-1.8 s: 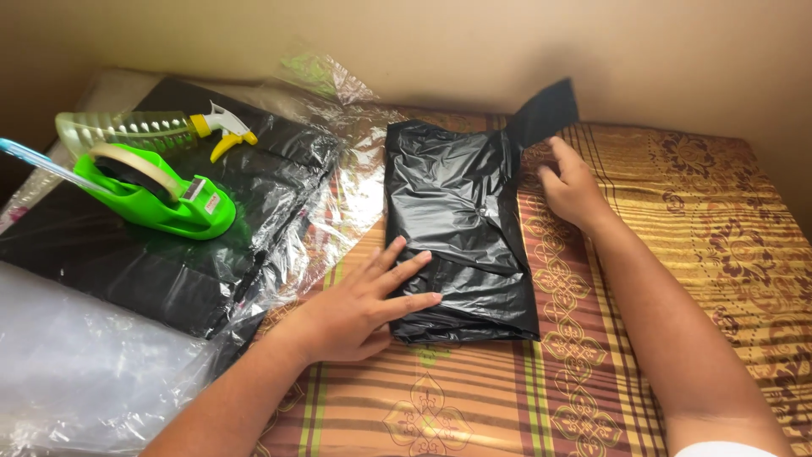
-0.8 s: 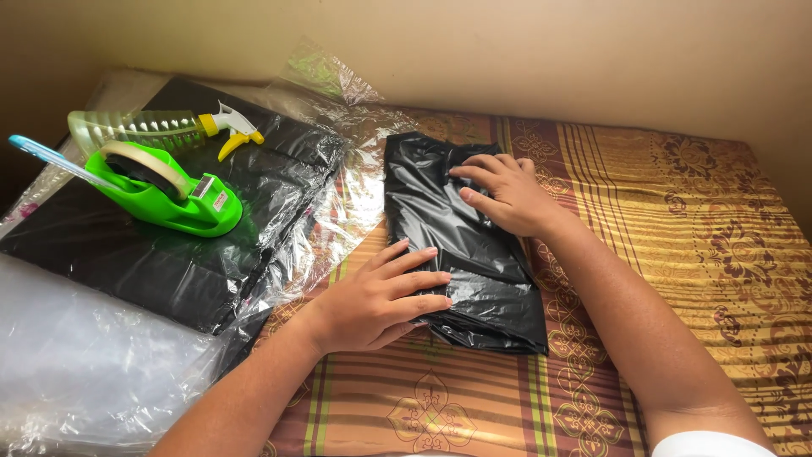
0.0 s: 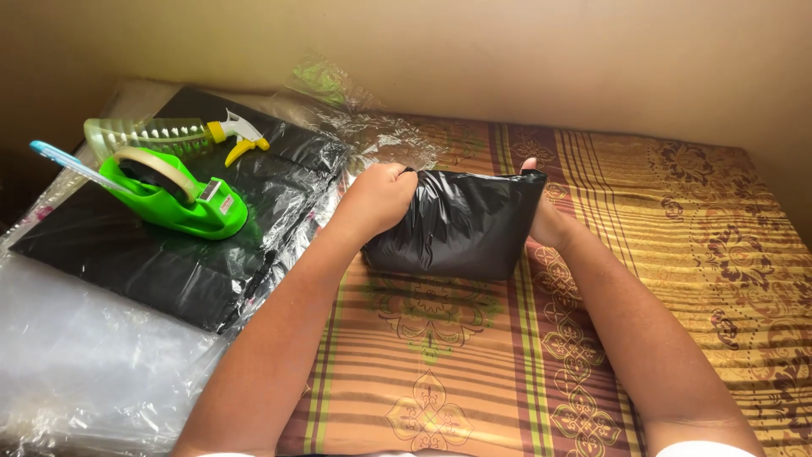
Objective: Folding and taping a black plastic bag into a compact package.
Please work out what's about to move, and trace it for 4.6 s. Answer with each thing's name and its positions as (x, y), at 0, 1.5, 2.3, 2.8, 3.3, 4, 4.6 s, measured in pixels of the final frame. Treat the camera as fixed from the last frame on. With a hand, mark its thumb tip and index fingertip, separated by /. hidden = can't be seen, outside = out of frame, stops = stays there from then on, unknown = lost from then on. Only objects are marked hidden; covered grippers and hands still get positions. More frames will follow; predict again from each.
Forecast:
black plastic bag package: (454, 225) (459, 227) (450, 228) (442, 236) (440, 245) (440, 245) (433, 245)
left hand: (410, 180)/(409, 198) (478, 180)/(471, 169) (459, 163)/(448, 167) (440, 163)/(420, 158) (464, 173)/(430, 184) (433, 179)/(416, 193) (422, 180)/(413, 200)
right hand: (529, 167)/(491, 196) (526, 171)/(485, 180) (481, 173)/(482, 155) (433, 171)/(443, 196) (451, 197)/(445, 199) (440, 183)/(438, 196) (432, 183)/(442, 206)

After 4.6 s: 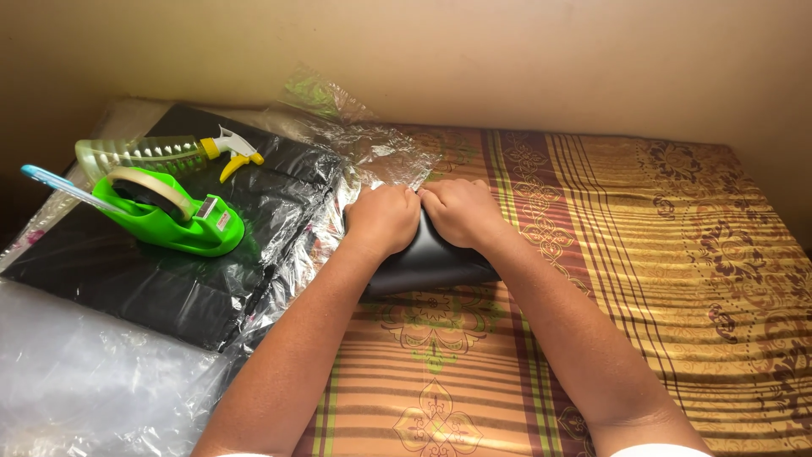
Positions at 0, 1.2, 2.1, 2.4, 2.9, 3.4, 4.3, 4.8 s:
left hand: (410, 191)/(402, 210) (406, 194)/(399, 210) (404, 195)/(397, 208) (403, 194)/(397, 209) (402, 198)/(393, 211) (401, 199)/(392, 211) (393, 194)/(396, 208) (393, 229)/(348, 264)
right hand: (421, 194)/(431, 215) (420, 195)/(427, 210) (416, 195)/(426, 211) (414, 194)/(425, 211) (415, 197)/(425, 212) (415, 198)/(425, 212) (416, 180)/(417, 207) (438, 203)/(487, 224)

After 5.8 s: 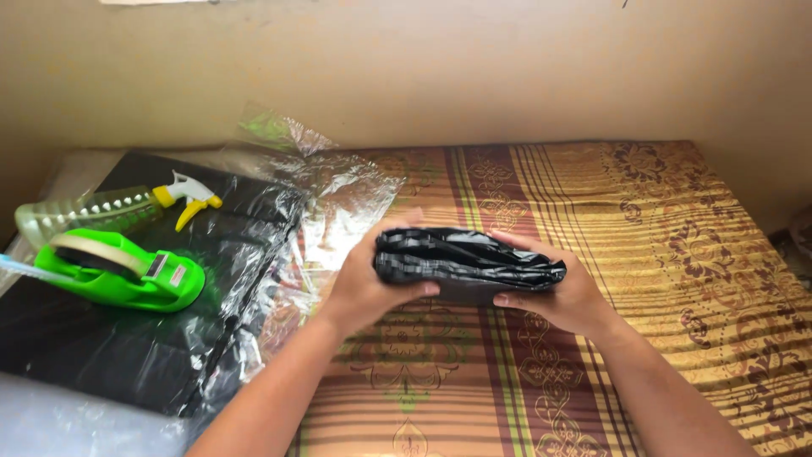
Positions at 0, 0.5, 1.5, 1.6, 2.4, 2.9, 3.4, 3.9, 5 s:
black plastic bag package: (466, 264) (466, 286) (451, 289) (449, 286) (443, 276) (442, 279) (456, 273) stops
left hand: (439, 295)/(418, 226) (423, 315)/(425, 274) (441, 341)/(431, 264) (438, 323)/(406, 225) (417, 307)/(407, 290) (415, 304)/(412, 288) (405, 285)/(406, 262) (402, 283)/(405, 262) (411, 282)/(411, 254)
right hand: (492, 304)/(493, 234) (505, 299)/(493, 266) (489, 310)/(485, 280) (490, 305)/(484, 285) (491, 304)/(486, 279) (479, 295)/(490, 288) (503, 317)/(494, 264) (510, 312)/(511, 265) (515, 306)/(508, 282)

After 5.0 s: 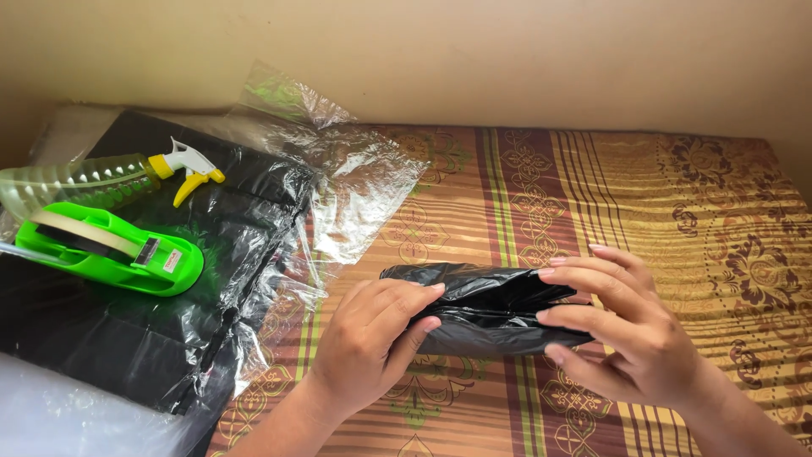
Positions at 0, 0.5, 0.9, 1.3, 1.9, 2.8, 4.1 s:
left hand: (438, 320)/(441, 289) (441, 343)/(437, 331) (442, 347)/(436, 332) (436, 345)/(434, 333) (433, 336)/(419, 266) (421, 319)/(422, 303) (421, 329)/(416, 300)
right hand: (552, 352)/(548, 326) (523, 372)/(524, 333) (533, 367)/(528, 311) (532, 348)/(526, 336) (526, 336)/(523, 319) (547, 373)/(533, 293) (546, 327)/(538, 311)

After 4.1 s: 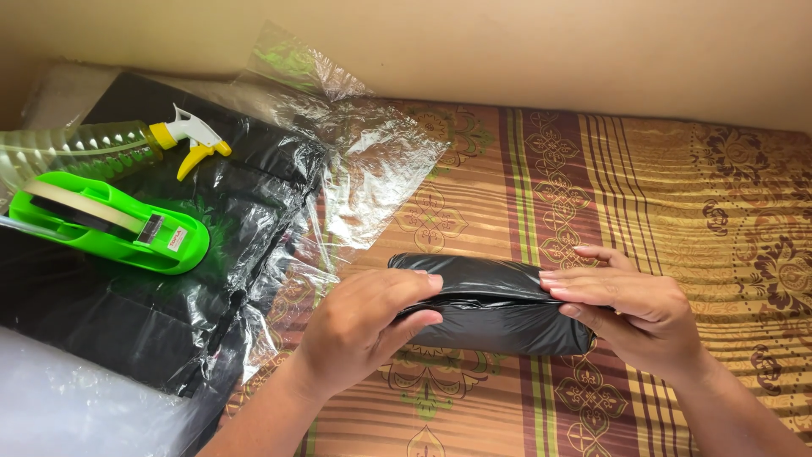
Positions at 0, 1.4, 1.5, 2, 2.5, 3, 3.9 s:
black plastic bag package: (488, 305) (467, 317) (464, 317) (446, 329) (446, 331) (453, 329) (456, 332)
left hand: (437, 317)/(434, 286) (428, 300)/(425, 293) (430, 298)/(427, 293) (429, 297)/(430, 297) (428, 298)/(426, 295) (432, 301)/(428, 305) (442, 310)/(448, 294)
right hand: (563, 320)/(558, 303) (285, 231)/(283, 208) (214, 230)/(211, 215) (142, 227)/(182, 233) (139, 203)/(172, 217) (166, 205)/(178, 222) (213, 223)/(231, 243)

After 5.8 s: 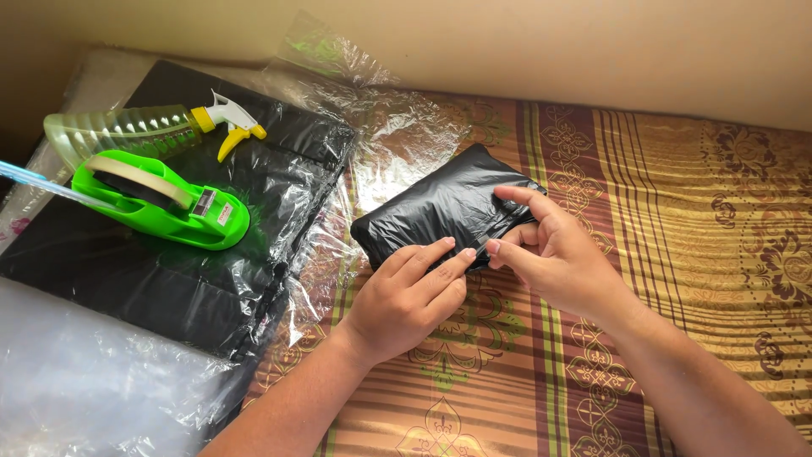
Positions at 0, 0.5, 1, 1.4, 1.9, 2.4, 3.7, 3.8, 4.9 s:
black plastic bag package: (448, 209) (446, 209) (458, 206) (454, 207) (454, 207) (452, 221) (497, 278) (497, 278) (484, 275)
piece of clear tape: (486, 242) (478, 239) (483, 248) (479, 249) (458, 240) hidden hidden hidden hidden
left hand: (457, 285)/(459, 281) (468, 280)/(463, 273) (453, 259)/(457, 254) (454, 254)/(467, 252) (447, 252)/(462, 243) (455, 273)/(469, 258) (426, 235)/(404, 195) (470, 271)/(449, 196) (451, 325)/(470, 214)
right hand: (496, 250)/(495, 193) (494, 241)/(502, 199) (498, 253)/(520, 226) (495, 247)/(523, 225) (476, 249)/(502, 244) (474, 252)/(468, 239) (561, 243)/(595, 166) (532, 301)/(547, 189) (508, 338)/(497, 225)

